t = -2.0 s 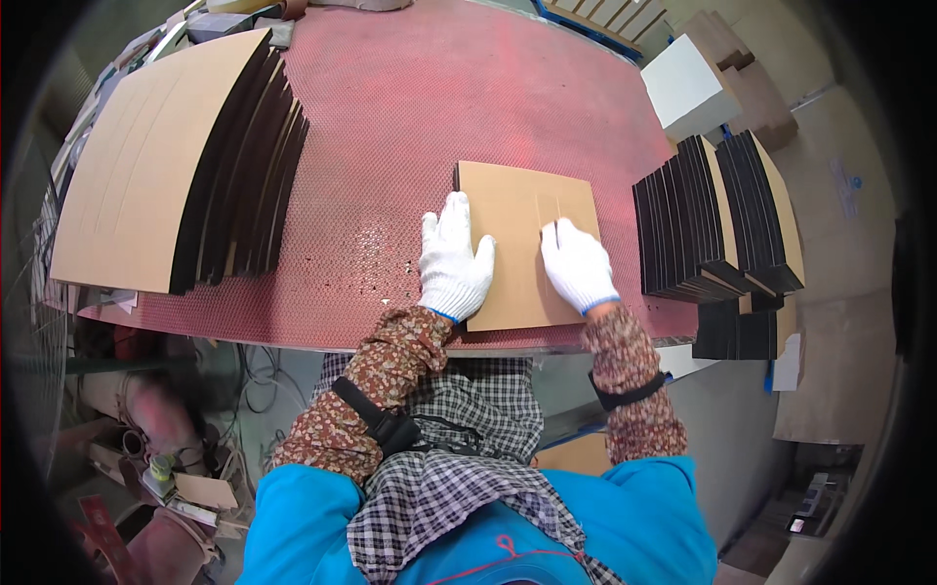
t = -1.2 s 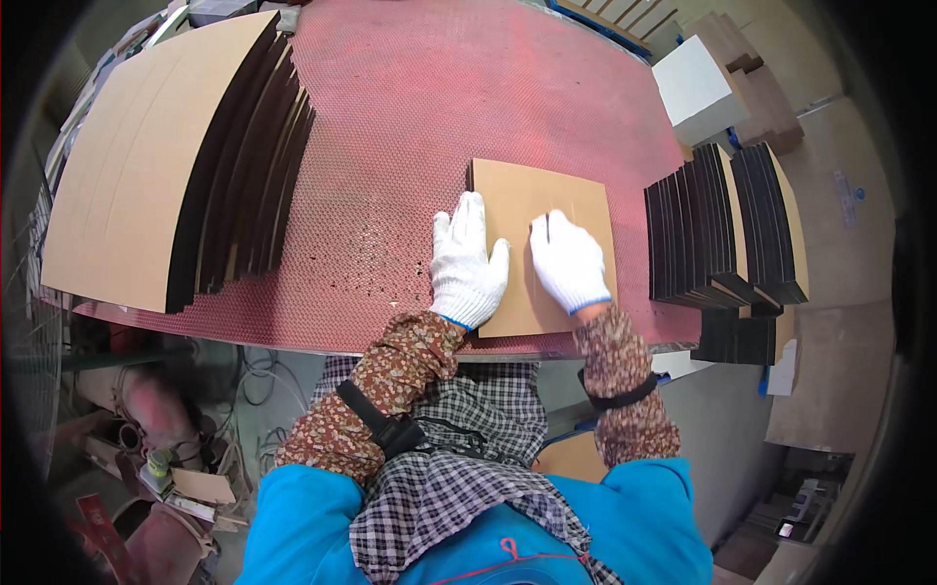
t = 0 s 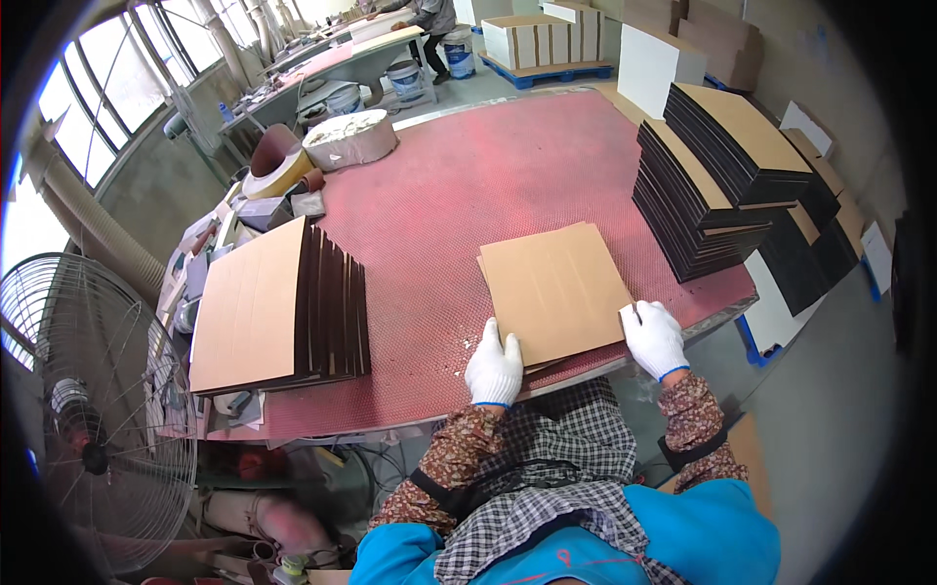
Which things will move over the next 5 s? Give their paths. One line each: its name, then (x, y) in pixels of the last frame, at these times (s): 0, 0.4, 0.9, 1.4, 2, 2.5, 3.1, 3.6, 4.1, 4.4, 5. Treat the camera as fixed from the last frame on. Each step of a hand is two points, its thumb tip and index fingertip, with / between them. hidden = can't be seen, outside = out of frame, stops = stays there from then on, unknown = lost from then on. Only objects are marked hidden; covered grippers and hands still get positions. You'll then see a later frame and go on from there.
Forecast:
tan board with black edges: (553, 294) (536, 286) (276, 316) (251, 309) (242, 310) stops
small sanding block: (628, 312) (619, 340) (395, 378) (299, 387) (414, 355) (618, 322) (585, 276) (580, 262) (595, 328) (562, 264) (598, 339)
left hand: (515, 337)/(490, 318) (476, 324)/(461, 307) (206, 389)/(222, 376) (182, 366)/(194, 355) (194, 425)/(186, 401) (512, 302)/(480, 281) (513, 313)/(487, 286) stops
right hand: (628, 309)/(636, 318) (622, 326)/(609, 327) (388, 368)/(379, 345) (288, 384)/(289, 355) (417, 369)/(410, 350) (624, 334)/(619, 315) (583, 276)/(594, 278) (578, 269)/(587, 265) (591, 325)/(606, 328) (558, 268)/(570, 268) (598, 340)/(610, 341)

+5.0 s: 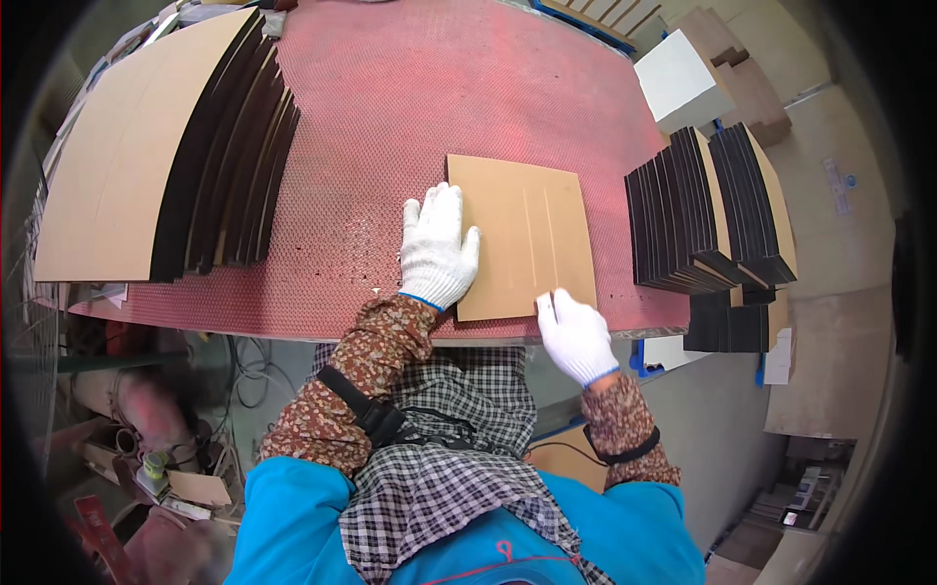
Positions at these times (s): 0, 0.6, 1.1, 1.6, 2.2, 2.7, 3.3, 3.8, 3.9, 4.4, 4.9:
tan board with black edges: (523, 237) (523, 237) (523, 237) (523, 242) (552, 239) (283, 85) (126, 135) (99, 145) stops
small sanding block: (545, 303) (520, 226) (516, 221) (579, 289) (604, 317) (609, 226) (270, 142) (473, 216) (530, 252) (574, 296) (564, 277)
left hand: (473, 230)/(453, 189) (476, 233)/(456, 191) (472, 230)/(453, 187) (469, 267)/(454, 229) (525, 288)/(513, 234) (96, 251)/(90, 222) (40, 208)/(49, 210) (39, 268)/(28, 240) (236, 363)/(196, 350) (477, 236)/(455, 192) unknown
right hand: (546, 305)/(556, 309) (518, 225)/(526, 233) (512, 230)/(520, 231) (581, 287)/(584, 292) (612, 307)/(597, 301) (578, 231)/(588, 175) (300, 174)/(258, 105) (479, 187)/(466, 172) (531, 241)/(529, 256) (572, 303)/(578, 290) (559, 279)/(568, 285)

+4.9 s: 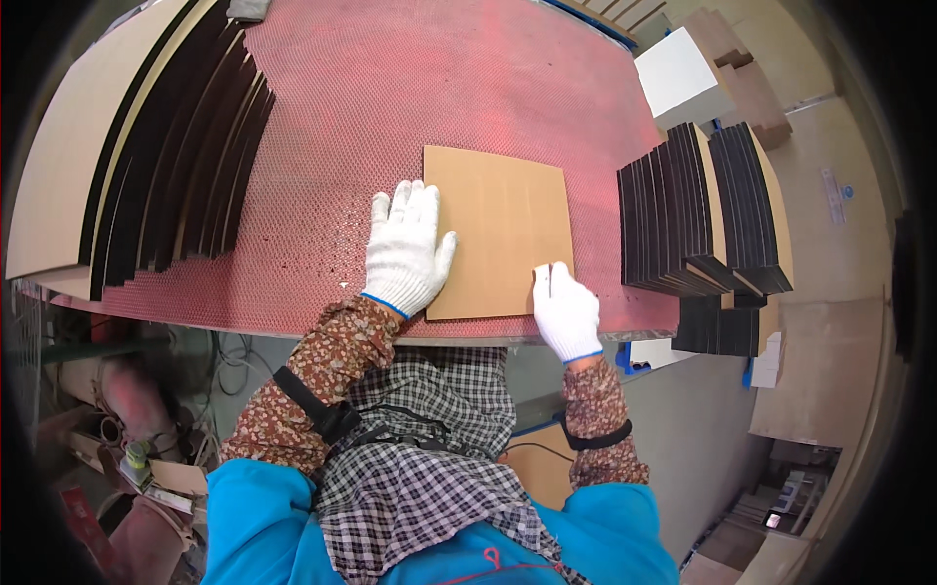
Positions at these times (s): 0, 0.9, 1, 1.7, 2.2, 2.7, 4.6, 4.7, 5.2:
tan board with black edges: (498, 234) (498, 234) (498, 234) (498, 234) (498, 234) (498, 234) (200, 186) (91, 191) (64, 141)
small sanding block: (545, 273) (542, 273) (543, 297) (517, 178) (521, 297) (500, 238) (495, 280) (359, 240) (137, 174)
right hand: (538, 276)/(548, 281) (538, 275)/(548, 281) (541, 295)/(552, 302) (514, 177)/(525, 184) (519, 293)/(530, 300) (492, 241)/(505, 249) (528, 253)/(480, 228) (388, 191)/(336, 175) (146, 139)/(164, 107)

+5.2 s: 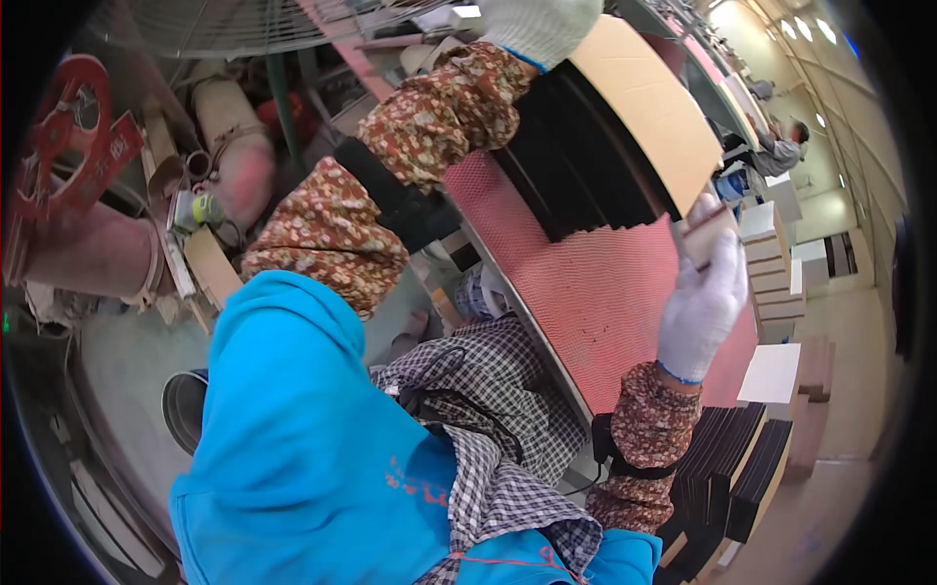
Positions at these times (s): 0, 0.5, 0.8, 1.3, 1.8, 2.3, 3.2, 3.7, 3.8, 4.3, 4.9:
tan board with black edges: (651, 105) (671, 142) stops
small sanding block: (707, 235) (614, 334) (611, 338) (608, 336) stops
white printed paper slip: hidden hidden hidden (501, 292) (459, 287) (435, 297) (447, 303) (445, 310) (439, 319) stops
left hand: outside (475, 306)/(467, 308) (495, 294)/(486, 290) (490, 286)/(488, 285) (458, 269)/(464, 268) (415, 279)/(440, 285) (436, 301)/(442, 296) (430, 295)/(444, 289) (423, 293)/(436, 290) (434, 281)/(436, 297) (437, 282)/(436, 296)
right hand: (721, 237)/(706, 213) (621, 330)/(615, 332) (619, 333)/(632, 329) (631, 325)/(638, 321) (622, 341)/(630, 334) (467, 327)/(480, 304) (471, 317)/(460, 317) (470, 320)/(458, 323) (471, 319)/(459, 318) (471, 324)/(465, 323) (476, 331)/(467, 332)

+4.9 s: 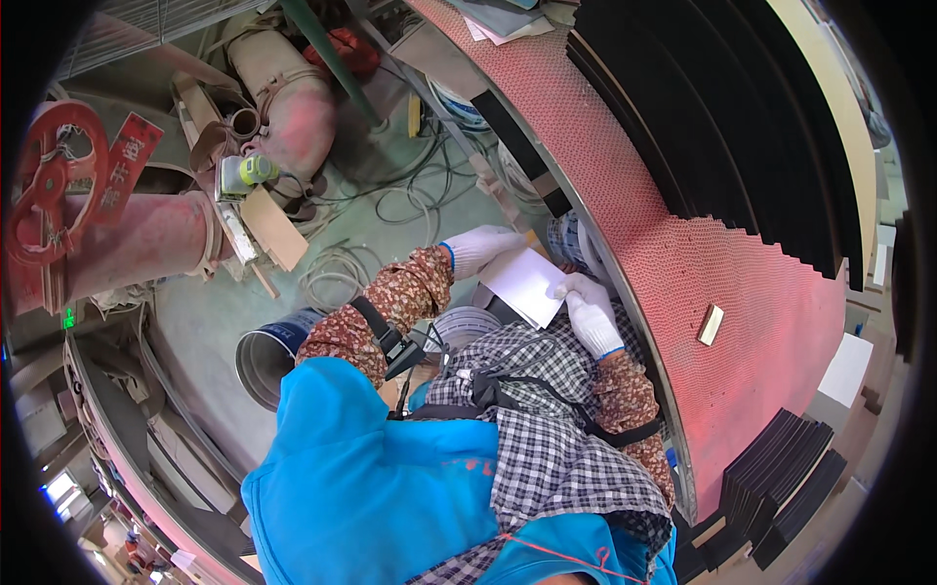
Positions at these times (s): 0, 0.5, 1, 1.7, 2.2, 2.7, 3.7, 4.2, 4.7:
white printed paper slip: (526, 284) (522, 280) (523, 282) (537, 289) (521, 238) (593, 228) hidden hidden hidden
grey plate with holes: hidden hidden hidden hidden (608, 223) (608, 223) (613, 218) (615, 209) (600, 202)
left hand: (524, 238)/(524, 252) (529, 238)/(525, 248) (534, 245)/(530, 249) (549, 255)/(549, 257) (511, 204)/(510, 208) (574, 248)/(571, 241) (614, 223)/(610, 218) (617, 217)/(620, 210) (607, 219)/(610, 216)
right hand: (568, 295)/(558, 296) (560, 302)/(545, 300) (550, 308)/(535, 300) (554, 273)/(554, 272) (577, 304)/(579, 304) (708, 315)/(709, 308) (703, 313)/(706, 305) (702, 311)/(705, 302) (694, 298)/(696, 288)

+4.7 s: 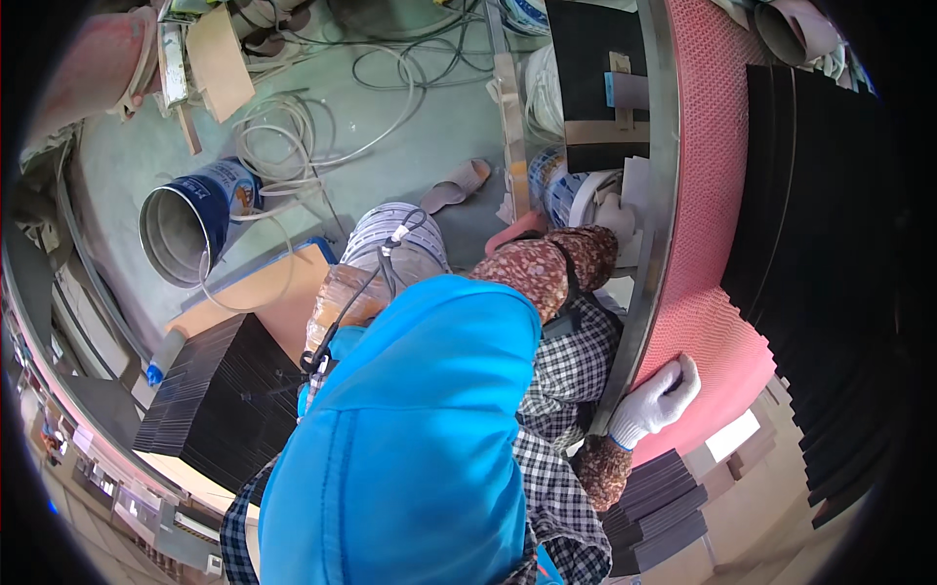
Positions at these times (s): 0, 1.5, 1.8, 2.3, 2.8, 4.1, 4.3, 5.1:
white printed paper slip: hidden (614, 210) (615, 211) (528, 105) (583, 88) (595, 85) hidden hidden
grey plate with holes: (635, 193) (653, 226) stops
left hand: (623, 205)/(626, 204) (606, 232)/(598, 233) (603, 230)/(597, 226) (531, 131)/(539, 133) (596, 110)/(598, 111) (602, 115)/(599, 120) (602, 117)/(597, 122) (604, 102)/(595, 90)
right hand: (676, 367)/(682, 358) (673, 381)/(680, 374) stops

